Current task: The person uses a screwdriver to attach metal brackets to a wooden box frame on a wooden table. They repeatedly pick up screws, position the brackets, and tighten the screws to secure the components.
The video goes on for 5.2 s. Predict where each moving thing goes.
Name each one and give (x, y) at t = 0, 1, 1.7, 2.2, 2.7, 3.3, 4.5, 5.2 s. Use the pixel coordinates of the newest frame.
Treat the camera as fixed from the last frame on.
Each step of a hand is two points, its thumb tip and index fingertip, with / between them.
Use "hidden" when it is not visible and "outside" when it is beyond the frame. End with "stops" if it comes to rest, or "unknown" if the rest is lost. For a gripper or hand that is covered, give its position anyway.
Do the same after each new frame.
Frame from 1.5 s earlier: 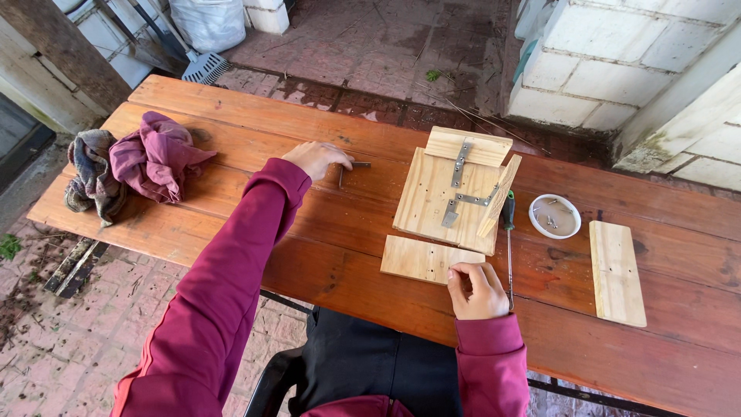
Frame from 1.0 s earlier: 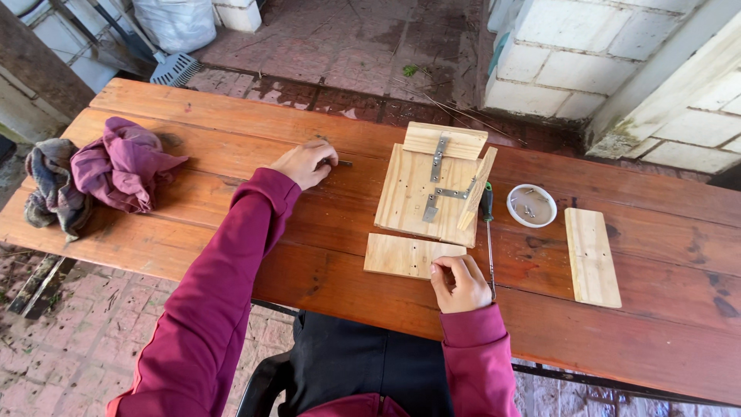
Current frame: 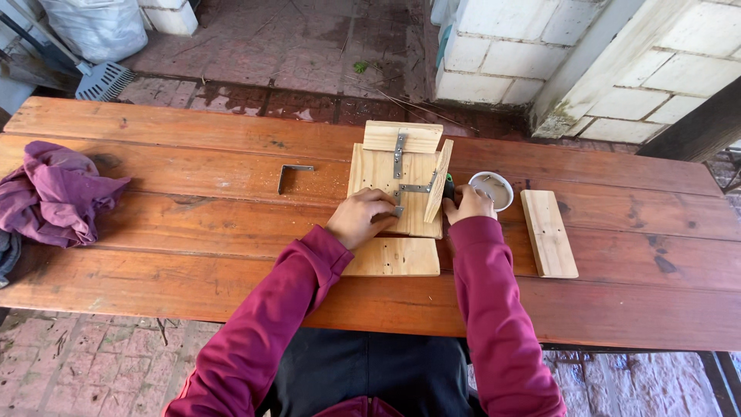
green and black screwdriver: (449, 191) (434, 156) (420, 168) (421, 169) (427, 170) (416, 162) (426, 167) (413, 162)
left hand: (397, 220)/(395, 211) (396, 208)/(404, 200) stops
right hand: (445, 201)/(457, 192) (440, 153)/(469, 102) (428, 134)/(439, 117) (431, 131)/(424, 144) (443, 122)/(437, 142) (428, 115)/(424, 117) (459, 108)/(438, 120) (427, 104)/(423, 114)

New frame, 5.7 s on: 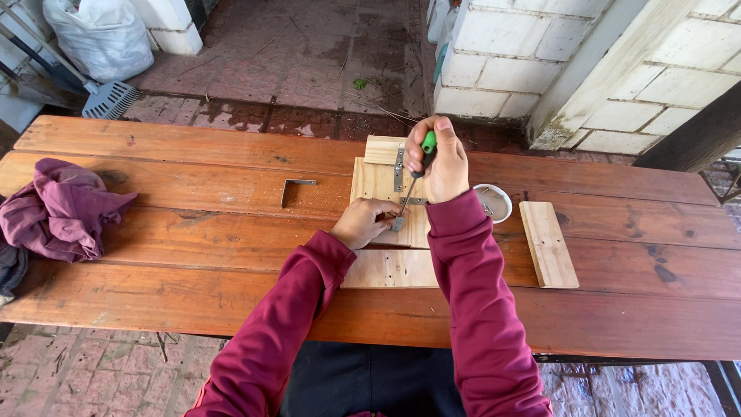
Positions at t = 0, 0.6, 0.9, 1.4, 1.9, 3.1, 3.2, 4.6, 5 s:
right hand: (443, 116)/(417, 133) (444, 119)/(419, 130) (432, 121)/(429, 129) (445, 120)/(416, 145) (444, 117)/(417, 130) (450, 114)/(427, 125) (456, 114)/(429, 134) (454, 121)/(432, 134) (449, 131)/(448, 133)

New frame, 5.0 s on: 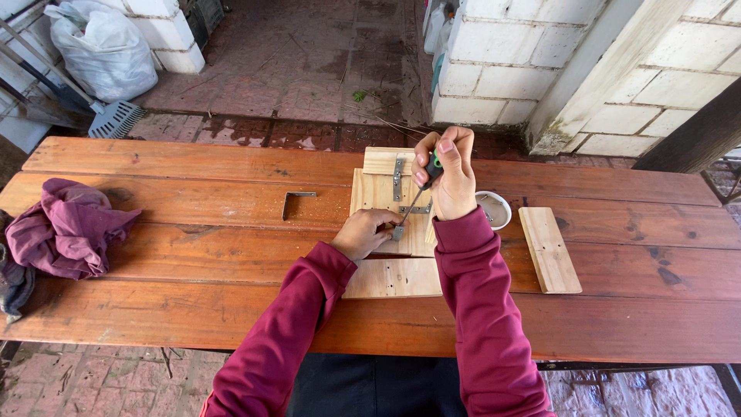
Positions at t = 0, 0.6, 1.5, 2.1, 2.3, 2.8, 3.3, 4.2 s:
green and black screwdriver: (425, 185) (421, 188) (414, 187) (407, 187) (411, 193) (536, 227) (472, 249) (480, 237)
right hand: (442, 139)/(441, 141) (451, 136)/(429, 148) (434, 141)/(422, 150) (424, 153)/(417, 144) (421, 163)/(427, 168) (517, 256)/(548, 259) (463, 260)/(477, 262) (426, 237)/(434, 243)

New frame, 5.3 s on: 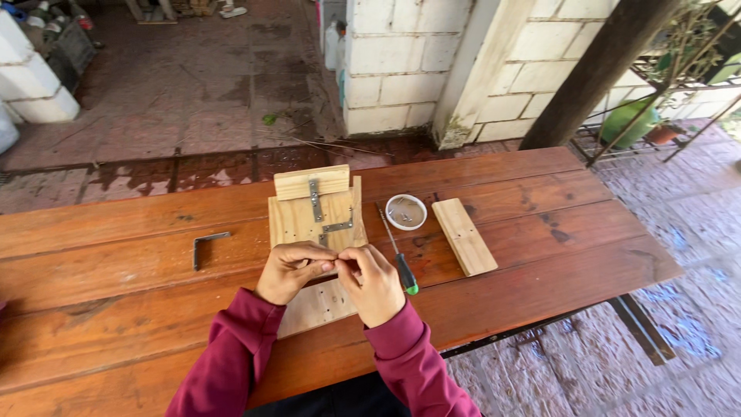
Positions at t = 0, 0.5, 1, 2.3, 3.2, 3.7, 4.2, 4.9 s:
green and black screwdriver: (396, 251) (396, 251) (396, 251) (417, 225) (325, 193) (314, 194) stops
small metal screw: (337, 259) (421, 207) hidden hidden hidden hidden hidden hidden
left hand: (336, 265)/(338, 258) (315, 236)/(317, 229) (316, 246)/(321, 234) (324, 260)/(322, 257) (325, 232)/(327, 226) (325, 236)/(326, 229) stops
right hand: (341, 260)/(343, 256) (425, 208)/(430, 206) (409, 222)/(415, 221) (421, 214)/(453, 203) (335, 177)/(351, 146) (321, 161)/(310, 142) (315, 138)/(320, 143) (316, 140)/(305, 146)

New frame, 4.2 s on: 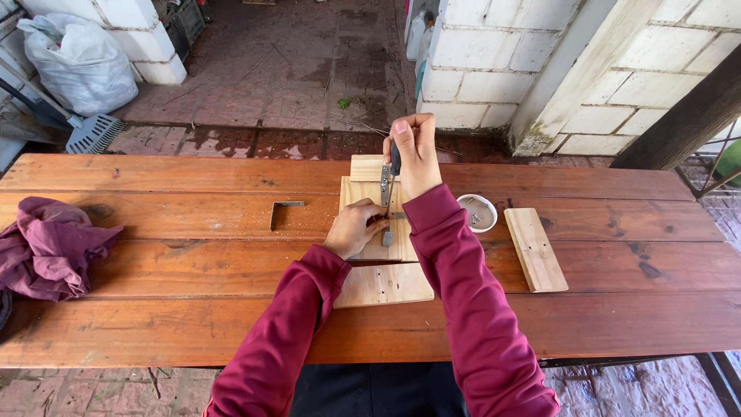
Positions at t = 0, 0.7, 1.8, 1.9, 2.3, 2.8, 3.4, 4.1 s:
right hand: (401, 122)/(404, 127) (401, 124)/(389, 130) (402, 125)/(402, 131) (397, 132)/(385, 141) (412, 126)/(411, 129) (406, 123)/(400, 135) (394, 122)/(393, 126) (411, 120)/(384, 141)

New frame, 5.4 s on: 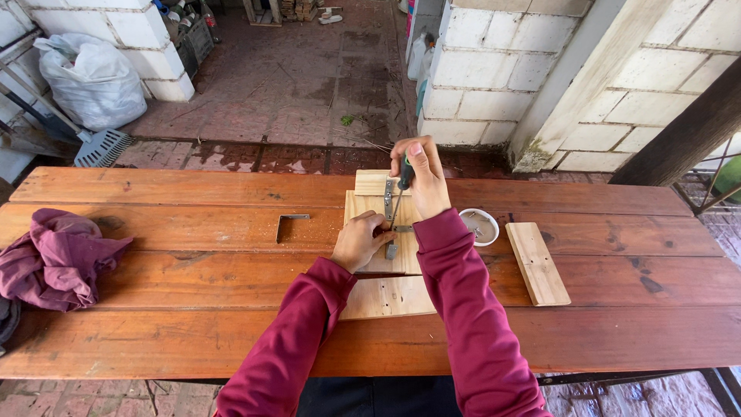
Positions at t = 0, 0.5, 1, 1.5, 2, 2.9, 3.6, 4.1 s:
green and black screwdriver: (403, 186) (404, 188) (401, 188) (375, 189) (367, 193) (433, 224) stops
right hand: (415, 141)/(408, 149) (410, 138)/(410, 145) (409, 139)/(409, 145) (380, 194)/(390, 182) (371, 211)/(377, 205) (450, 268)/(457, 262) (395, 222)/(396, 231) (391, 229)/(391, 225)

